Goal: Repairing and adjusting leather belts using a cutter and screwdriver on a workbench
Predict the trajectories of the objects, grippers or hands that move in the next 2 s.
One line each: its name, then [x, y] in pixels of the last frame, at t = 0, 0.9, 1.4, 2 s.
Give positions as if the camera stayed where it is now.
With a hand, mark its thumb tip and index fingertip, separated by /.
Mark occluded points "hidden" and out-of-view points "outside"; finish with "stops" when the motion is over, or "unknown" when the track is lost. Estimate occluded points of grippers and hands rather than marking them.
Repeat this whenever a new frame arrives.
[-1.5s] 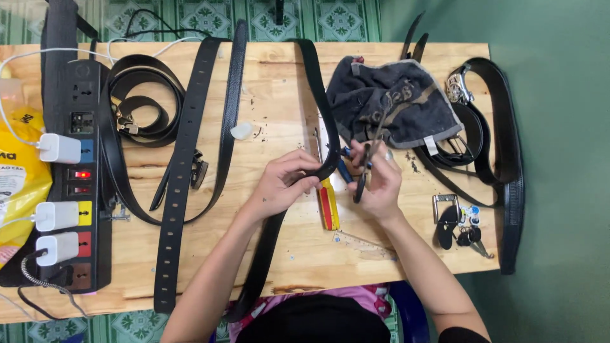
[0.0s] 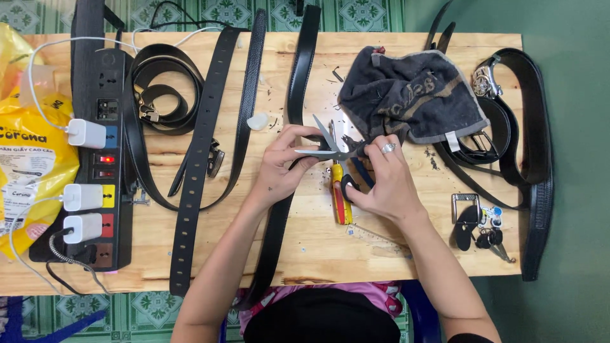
black leather belt: [277, 217] [278, 219] [268, 214] [262, 214]
left hand: [322, 155]/[325, 150] [317, 151]/[322, 145] [294, 137]/[297, 131] [289, 139]/[297, 132]
right hand: [344, 182]/[365, 162] [345, 174]/[366, 166] [349, 173]/[368, 170] [356, 168]/[373, 165]

